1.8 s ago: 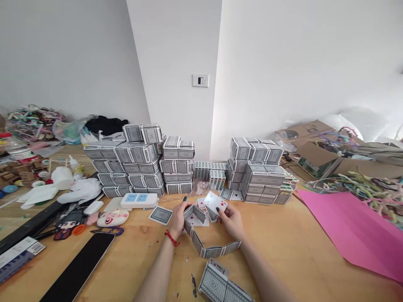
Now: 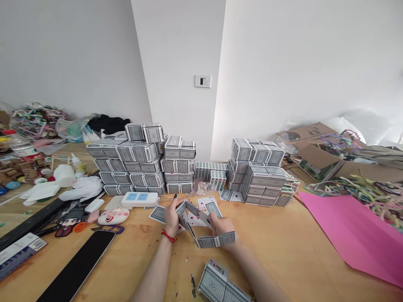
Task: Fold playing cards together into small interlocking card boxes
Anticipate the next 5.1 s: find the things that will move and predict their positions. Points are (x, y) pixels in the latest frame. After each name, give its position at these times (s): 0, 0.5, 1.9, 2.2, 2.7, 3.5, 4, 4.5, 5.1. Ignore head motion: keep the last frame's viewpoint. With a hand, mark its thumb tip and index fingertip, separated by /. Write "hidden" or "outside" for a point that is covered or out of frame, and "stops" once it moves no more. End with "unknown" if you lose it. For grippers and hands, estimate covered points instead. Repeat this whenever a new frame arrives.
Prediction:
strip of interlocked folded playing cards: (200, 235) (199, 238) hidden (200, 219) (199, 221) (200, 238) (195, 242) (194, 247) (202, 250)
playing card with red pips: (205, 216) (204, 217) hidden (198, 209) (199, 207) (205, 209) (205, 205) (208, 208) (204, 212)
right hand: (211, 223)/(210, 225) (211, 223)/(210, 226) (238, 202)/(233, 205) (226, 208)/(222, 208) (219, 211)/(219, 219) (207, 225)/(203, 221) (212, 212)/(213, 203) (217, 210)/(219, 204) (210, 215)/(214, 214)

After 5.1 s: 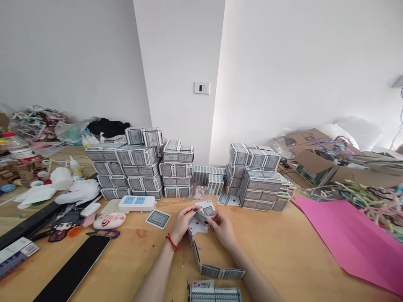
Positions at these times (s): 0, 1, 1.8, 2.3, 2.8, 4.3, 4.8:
strip of interlocked folded playing cards: (199, 256) (196, 258) (196, 258) (203, 259) (209, 234) (209, 235) (205, 240)
left hand: (195, 212)/(200, 210) (199, 213)/(203, 211) (198, 213)/(202, 207) (200, 213)/(202, 212) (196, 209)/(200, 211) (190, 207)/(192, 209) (188, 206)/(192, 211)
right hand: (207, 220)/(211, 219) (212, 217)/(210, 208) (210, 220)/(205, 221) (211, 220)/(207, 221) (205, 220)/(200, 212) (230, 211)/(229, 203) (227, 210)/(225, 203)

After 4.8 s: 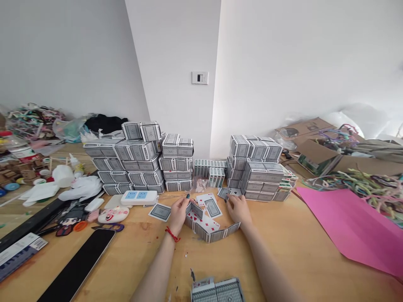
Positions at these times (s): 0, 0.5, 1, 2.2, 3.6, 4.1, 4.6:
strip of interlocked folded playing cards: (207, 231) (207, 232) (207, 237) stops
playing card with dark patterned back: (224, 193) (222, 195) (219, 200) (224, 198) (215, 207) stops
left hand: (189, 199)/(193, 204) (190, 199)/(195, 203) (192, 200)/(197, 202) (195, 205)/(198, 205) stops
right hand: (229, 202)/(226, 195) (225, 204)/(225, 195) (221, 208)/(220, 193) (226, 201)/(225, 198) (223, 203)/(220, 197) (220, 204)/(217, 198) (220, 205)/(216, 198)

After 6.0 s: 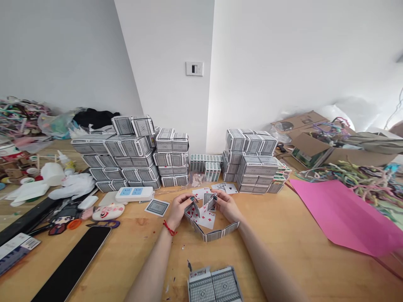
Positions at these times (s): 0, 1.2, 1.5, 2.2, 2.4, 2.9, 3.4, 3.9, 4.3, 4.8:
strip of interlocked folded playing cards: (205, 232) (199, 239) (199, 239) (198, 241) stops
playing card with dark patterned back: (211, 201) (208, 204) (208, 205) (207, 208) (207, 209) (205, 209) (204, 208) (202, 207) (198, 205) (198, 206)
right hand: (216, 198)/(213, 192) (202, 218)/(208, 190) (202, 219)/(206, 199) (204, 219)/(208, 206) (204, 219)/(208, 207) (204, 218)/(205, 208) (202, 218)/(201, 201) (202, 218)/(202, 197) (206, 214)/(201, 203) (207, 215)/(203, 208)

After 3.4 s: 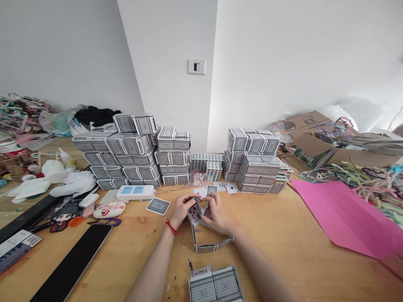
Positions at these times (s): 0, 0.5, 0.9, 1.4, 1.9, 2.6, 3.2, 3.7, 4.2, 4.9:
playing card with dark patterned back: (205, 207) (203, 207) (199, 205) (199, 206) (200, 206) (212, 197) (211, 201) (210, 202) (211, 202) (212, 197)
left hand: (197, 200)/(199, 198) (197, 200)/(199, 198) (195, 199)/(197, 196) (195, 199)/(197, 196) (196, 199)/(198, 197) (198, 203)/(198, 196) (203, 209)/(200, 201) stops
right hand: (203, 217)/(203, 200) (203, 217)/(203, 196) (207, 213)/(203, 202) (208, 214)/(204, 207) (208, 214)/(204, 209) (214, 199)/(214, 192) (215, 195)/(214, 198) stops

